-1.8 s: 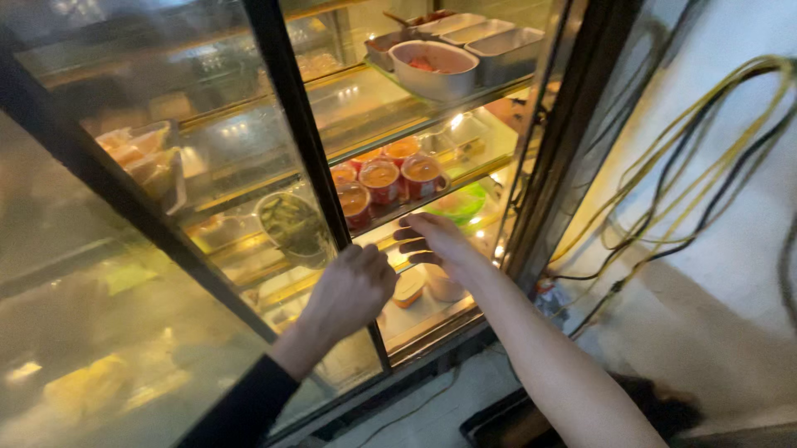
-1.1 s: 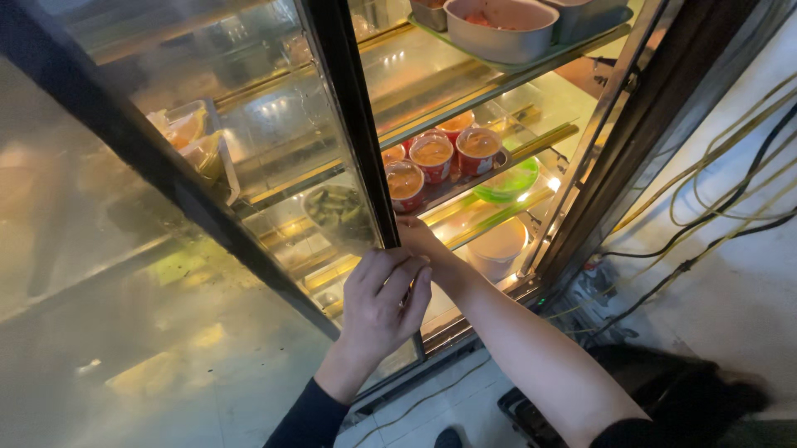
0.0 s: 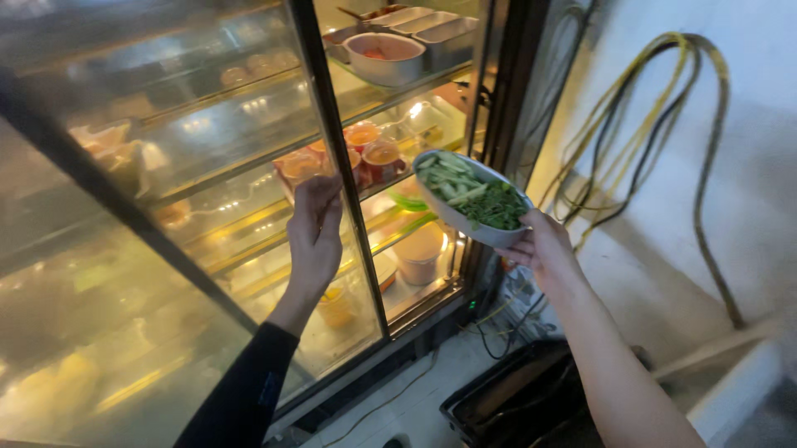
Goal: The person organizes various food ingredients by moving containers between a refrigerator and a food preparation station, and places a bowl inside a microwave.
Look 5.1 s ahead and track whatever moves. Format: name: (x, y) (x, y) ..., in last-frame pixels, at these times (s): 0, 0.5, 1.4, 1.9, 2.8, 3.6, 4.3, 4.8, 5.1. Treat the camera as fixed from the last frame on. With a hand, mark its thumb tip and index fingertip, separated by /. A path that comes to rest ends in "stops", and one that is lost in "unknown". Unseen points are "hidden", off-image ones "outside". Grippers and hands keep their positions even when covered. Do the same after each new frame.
oval bowl of cucumber and herbs: (472, 198) (545, 210) (497, 238) (373, 372) outside outside outside outside (8, 123)
sliding glass fridge door: (224, 212) (299, 145) (315, 161) (344, 220) hidden hidden hidden hidden hidden
left hand: (335, 201)/(330, 180) (432, 148)/(450, 110) (473, 146)/(480, 123) (296, 323)/(297, 365) outside outside outside outside (5, 150)/(14, 154)
right hand: (527, 215)/(514, 215) (604, 257)/(589, 253) (583, 279)/(565, 275) (463, 315)/(442, 314) outside outside (15, 213)/(16, 220) (43, 151)/(44, 159) (74, 117)/(84, 121)

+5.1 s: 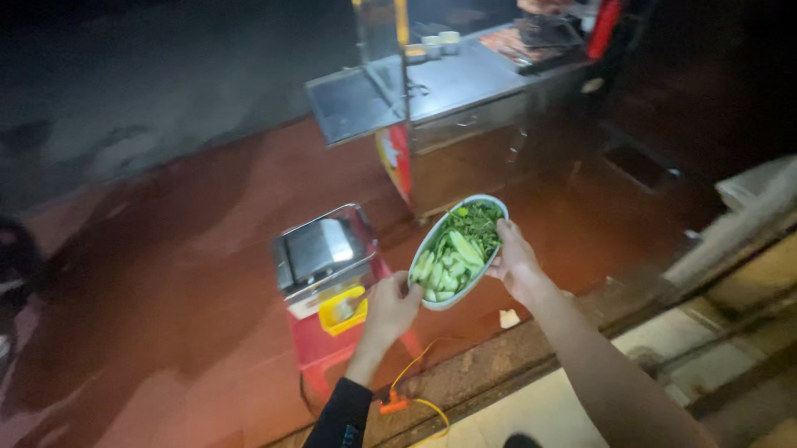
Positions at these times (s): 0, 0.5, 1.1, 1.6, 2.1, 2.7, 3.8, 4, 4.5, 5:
oval bowl of cucumber and herbs: (457, 251) (506, 161) (475, 83) (431, 63) (400, 80) (387, 80) (352, 85) stops
rectangular tin of dark sauce: (432, 47) (432, 47) (432, 47) (432, 47) (432, 47) (432, 47) (432, 47) (432, 47) (405, 28) (409, 33)
rectangular tin of yellow sauce: (450, 42) (450, 42) (450, 42) (450, 42) (450, 42) (450, 42) (450, 42) (450, 42) (424, 26) (434, 31)
left hand: (419, 285)/(415, 284) (483, 179)/(485, 183) (475, 78)/(476, 85) (435, 52)/(437, 60) (415, 65)/(413, 72) (401, 63)/(400, 67) (401, 5)/(399, 6) (393, 7)/(390, 11) (397, 19)/(396, 21) (404, 23)/(402, 26)
right hand: (502, 222)/(490, 219) (546, 121)/(537, 121) (543, 33)/(534, 46) outside/(486, 9) (463, 12)/(457, 27) (435, 16)/(431, 29) (446, 7)/(443, 14) (435, 11)/(432, 18) (430, 24)/(428, 30) (444, 26)/(442, 32)

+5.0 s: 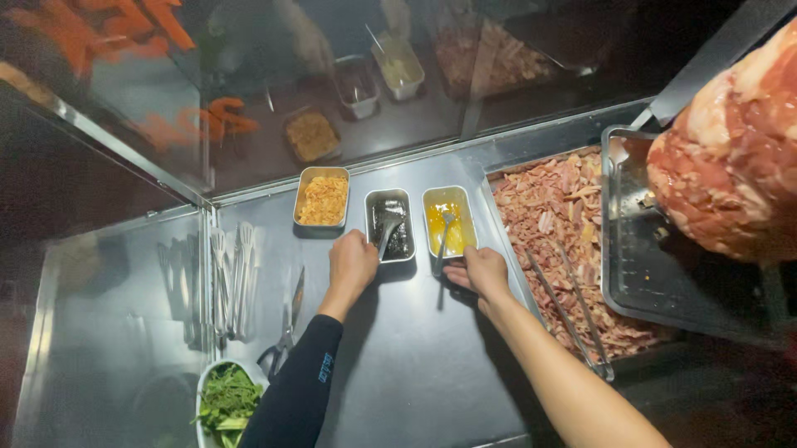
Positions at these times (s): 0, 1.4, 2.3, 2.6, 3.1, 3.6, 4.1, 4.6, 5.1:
rectangular tin of fried shallots: (321, 199) (321, 199) (329, 220) (342, 356) outside stops
rectangular tin of dark sauce: (390, 227) outside outside stops
rectangular tin of yellow sauce: (450, 223) (513, 350) outside stops
left hand: (367, 244)/(364, 247) (422, 354)/(416, 350) (318, 231)/(320, 239) (337, 329)/(342, 331) (366, 397)/(356, 394) outside outside outside outside
right hand: (468, 248)/(462, 257) (522, 333)/(520, 354) (486, 265)/(485, 286) (486, 286)/(481, 303) (569, 446)/outside outside outside outside outside

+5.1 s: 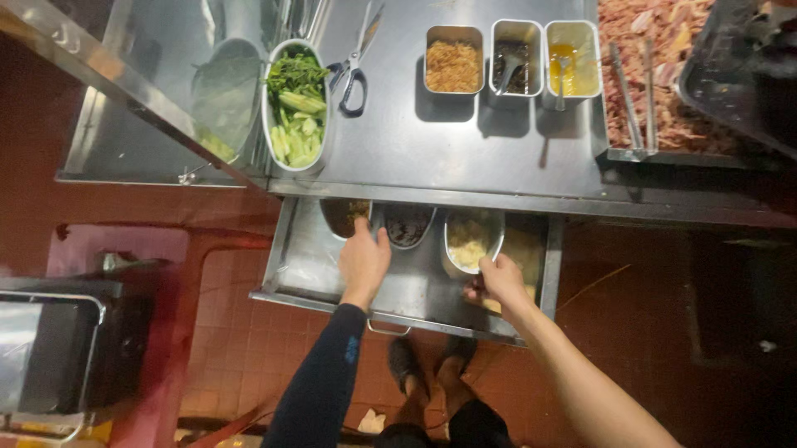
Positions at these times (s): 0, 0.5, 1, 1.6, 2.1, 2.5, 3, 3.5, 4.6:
oval bowl of pale shredded food: (472, 241) (484, 266) (506, 266) (541, 211) outside outside outside outside outside
oval bowl with red scraps: (408, 225) (405, 239) (417, 294) outside hidden hidden outside outside outside
oval bowl of shredded carrot: (345, 217) (337, 226) (345, 255) (272, 404) hidden hidden outside outside outside
left hand: (382, 228)/(367, 226) (375, 236)/(356, 223) (381, 250)/(379, 254) (394, 266)/(379, 264) (365, 145)/(341, 149) outside outside outside outside
right hand: (484, 263)/(479, 266) (512, 294)/(505, 300) (540, 298)/(525, 295) (568, 241)/(549, 236) (696, 75)/(673, 86) outside outside outside outside

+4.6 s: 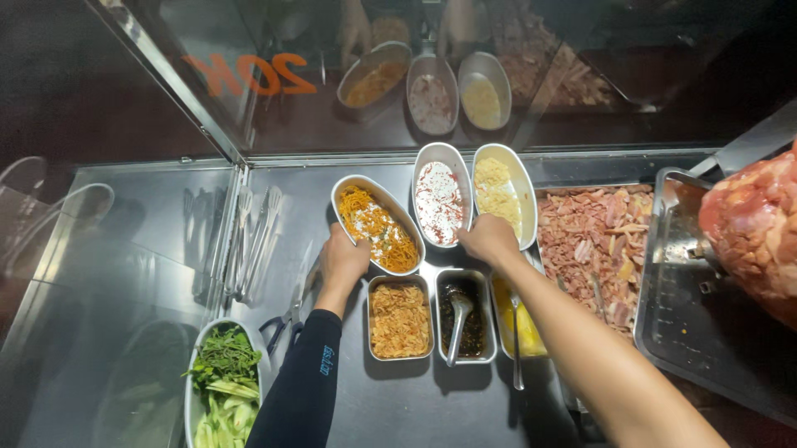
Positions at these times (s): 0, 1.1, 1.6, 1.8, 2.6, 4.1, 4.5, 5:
oval bowl of cucumber and herbs: (227, 388) (227, 388) (227, 388) (227, 388) (227, 388) outside outside (59, 259)
stainless steel drawer: outside outside outside outside (348, 390) outside stops
oval bowl with red scraps: (441, 194) (360, 204) stops
oval bowl of shredded carrot: (376, 225) (292, 212) stops
left hand: (362, 238)/(346, 230) (335, 220)/(315, 207) (306, 327)/(296, 309) (276, 417)/(270, 407) outside outside outside (217, 266)/(234, 275)
right hand: (455, 231)/(472, 245) (456, 241)/(473, 269) (452, 282)/(445, 287) (428, 327)/(425, 328) (429, 405)/(421, 407) (316, 414)/(311, 409) (335, 328)/(324, 333) (313, 258)/(307, 265)

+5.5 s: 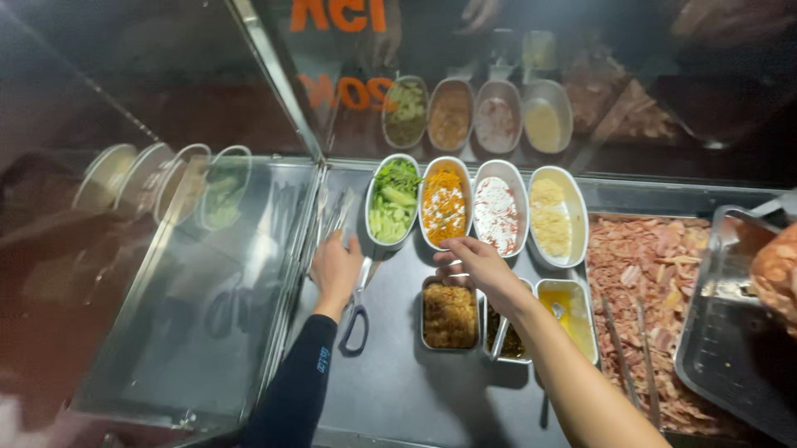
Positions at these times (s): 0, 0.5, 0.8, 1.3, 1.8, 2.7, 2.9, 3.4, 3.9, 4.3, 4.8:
bunch of metal tongs: (330, 220) (353, 214) (346, 235) (355, 317) (360, 339) hidden hidden hidden hidden hidden hidden
left hand: (354, 239)/(341, 234) (344, 245)/(340, 242) (350, 270)/(340, 268) (369, 357)/(357, 355) (373, 387)/(357, 381) outside outside unknown
right hand: (452, 243)/(441, 248) (455, 247)/(444, 255) (452, 249)/(441, 256) (423, 273)/(413, 279) (420, 349)/(404, 354) outside outside unknown

